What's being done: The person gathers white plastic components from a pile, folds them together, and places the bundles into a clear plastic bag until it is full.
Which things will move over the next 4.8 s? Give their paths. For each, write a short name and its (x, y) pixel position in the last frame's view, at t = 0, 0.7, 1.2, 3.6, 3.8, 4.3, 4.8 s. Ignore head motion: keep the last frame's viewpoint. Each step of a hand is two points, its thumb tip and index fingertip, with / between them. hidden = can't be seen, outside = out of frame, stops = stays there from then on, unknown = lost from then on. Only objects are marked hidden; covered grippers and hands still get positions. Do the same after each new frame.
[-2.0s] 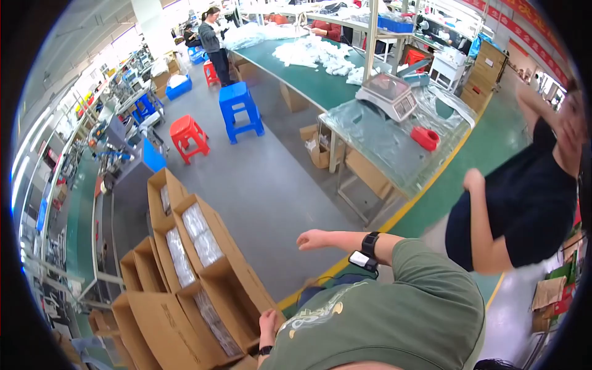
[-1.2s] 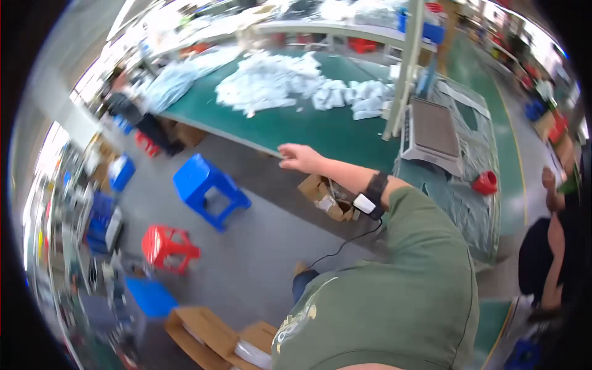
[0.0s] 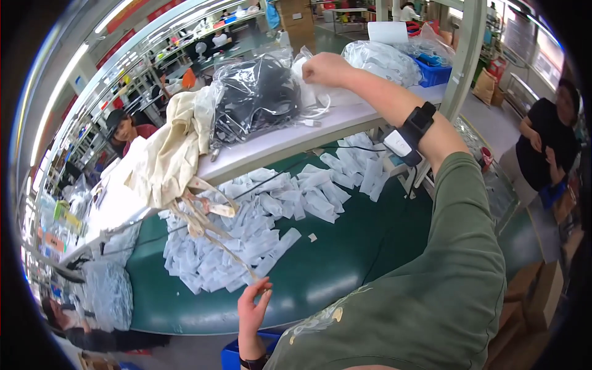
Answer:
clear plastic bag: hidden hidden hidden (157, 331) (200, 319) (280, 301) (260, 323)
left hand: (268, 291)/(264, 279) (271, 132)/(276, 88) (274, 151)/(279, 104) (149, 338)/(150, 335) (172, 302)/(190, 296) (262, 291)/(266, 291) (239, 320)/(250, 316)
right hand: (306, 85)/(308, 78) (339, 57)/(346, 57) (365, 58)/(357, 37) (166, 314)/(148, 300) (228, 302)/(228, 300) (320, 272)/(322, 270) (283, 295)/(282, 289)

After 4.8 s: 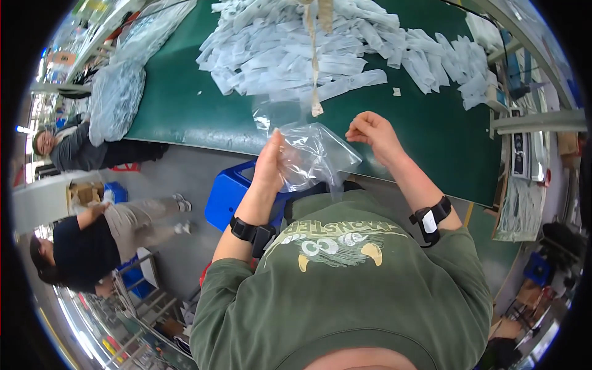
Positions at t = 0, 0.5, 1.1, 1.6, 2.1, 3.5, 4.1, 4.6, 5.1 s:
clear plastic bag: (310, 151) (316, 154) (222, 136) (199, 118) (198, 123) (171, 106) stops
left hand: (279, 139)/(294, 138) (256, 143)/(270, 142) (176, 148)/(180, 147) (165, 125)/(167, 129) (158, 121)/(159, 126) (208, 122)/(205, 103) (200, 108)/(201, 97) (206, 122)/(208, 102) (204, 128)/(206, 115)
right hand: (353, 128)/(351, 122) (320, 136)/(321, 136) (252, 107)/(257, 111) (235, 112)/(238, 113) (239, 125)/(241, 122) (211, 120)/(211, 111) (214, 97)/(224, 91) (223, 107)/(229, 96) (234, 102)/(228, 95)

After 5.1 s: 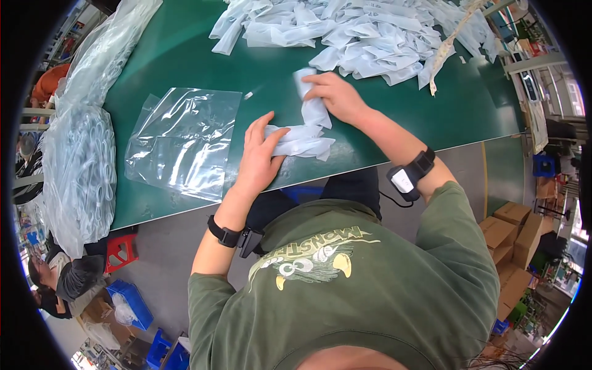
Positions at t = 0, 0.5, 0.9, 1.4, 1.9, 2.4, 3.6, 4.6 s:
clear plastic bag: (185, 142) (185, 142) (185, 142) (185, 142) (185, 142) (185, 142) (175, 141) (162, 131)
bundle of white plastic sleeves: (298, 142) (298, 138) (293, 132) (293, 128) (294, 121) (288, 120) (304, 99) (304, 103)
left hand: (279, 154)/(286, 128) (283, 155)/(290, 125) (296, 149)/(276, 103) (292, 150)/(282, 106) (288, 148)/(286, 107) (289, 148)/(276, 97) (209, 162)/(203, 154) (147, 160)/(137, 153)
right hand: (317, 99)/(306, 89) (328, 61)/(323, 53) (264, 106)/(261, 99) (311, 74)/(307, 64) (287, 70)/(291, 44) (307, 131)/(286, 91) (324, 122)/(306, 82) (329, 118)/(306, 83)

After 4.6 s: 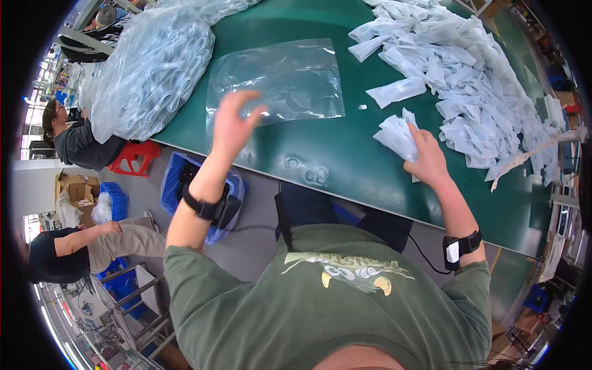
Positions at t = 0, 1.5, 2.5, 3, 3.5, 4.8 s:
clear plastic bag: (276, 83) (269, 84) (274, 109) (276, 112) (265, 117) (285, 128)
bundle of white plastic sleeves: (401, 139) (395, 157) (377, 146) (381, 158) (360, 172) (351, 148)
left hand: (245, 98)/(239, 85) (335, 76)/(322, 76) (317, 134)/(312, 134) (333, 139)/(323, 136) (320, 152)/(319, 149) (331, 126)/(329, 128)
right hand: (412, 164)/(411, 124) (406, 184)/(404, 144) (393, 174)/(380, 129) (396, 184)/(384, 141) (372, 198)/(360, 148) (351, 172)/(348, 143)

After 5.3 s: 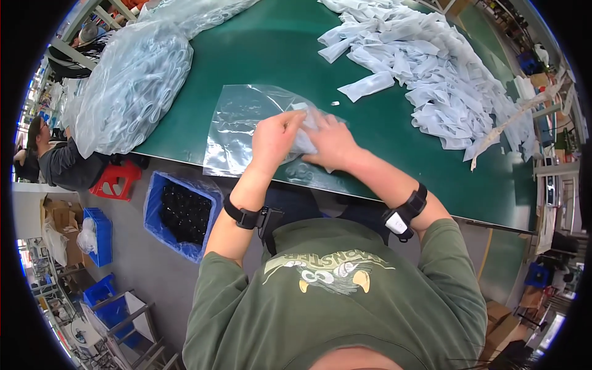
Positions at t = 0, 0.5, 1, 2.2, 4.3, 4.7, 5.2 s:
clear plastic bag: (254, 125) (247, 129) (250, 114) (238, 111) (251, 118) (246, 114) (246, 114)
bundle of white plastic sleeves: (307, 134) (299, 136) (274, 123) (262, 114) (252, 102) stops
bundle of white plastic sleeves: hidden hidden hidden hidden hidden (343, 103) (348, 123)
left hand: (300, 117)/(299, 113) (321, 124)/(324, 115) (262, 152)/(256, 141) (274, 141)/(270, 123) (218, 122)/(221, 103) (313, 133)/(324, 105) (332, 130)/(342, 114)
right hand: (314, 151)/(301, 119) (290, 141)/(283, 130) (278, 140)/(277, 110) (265, 131)/(265, 99) (356, 134)/(334, 113) (362, 110)/(360, 100) (367, 88)/(368, 77)

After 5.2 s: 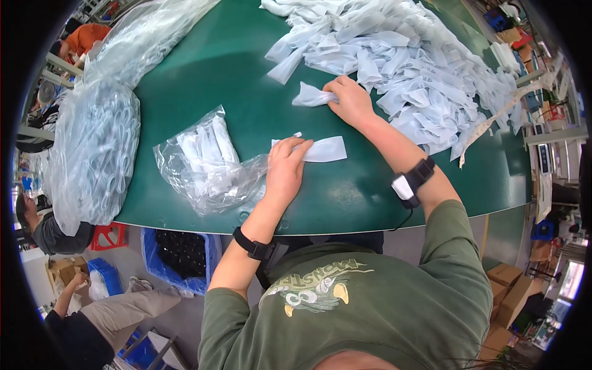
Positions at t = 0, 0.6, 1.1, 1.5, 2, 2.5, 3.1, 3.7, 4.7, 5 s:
clear plastic bag: (211, 165) (211, 165) (211, 165) (211, 165) (211, 165) (211, 165) (211, 165) (204, 165) (190, 183) (194, 182)
bundle of white plastic sleeves: (314, 150) (320, 148) (321, 152) (320, 151) (321, 144) (313, 139) (298, 146) (291, 232) (204, 189) (185, 194)
left hand: (299, 160)/(307, 141) (312, 163)/(311, 135) (308, 161)/(310, 135) (311, 169)/(316, 143) (310, 169)/(313, 138) (313, 164)/(306, 125) (257, 220)/(238, 201) (202, 195)/(183, 192) (188, 238)/(186, 235) (224, 238)/(218, 234)
right hand: (330, 99)/(329, 87) (305, 85)/(299, 74) (315, 138)/(322, 131) (332, 77)/(331, 62) (316, 123)/(309, 106) (323, 164)/(304, 118) (324, 163)/(304, 121) (311, 254)/(278, 219) (201, 210)/(209, 175) (188, 217)/(187, 183)

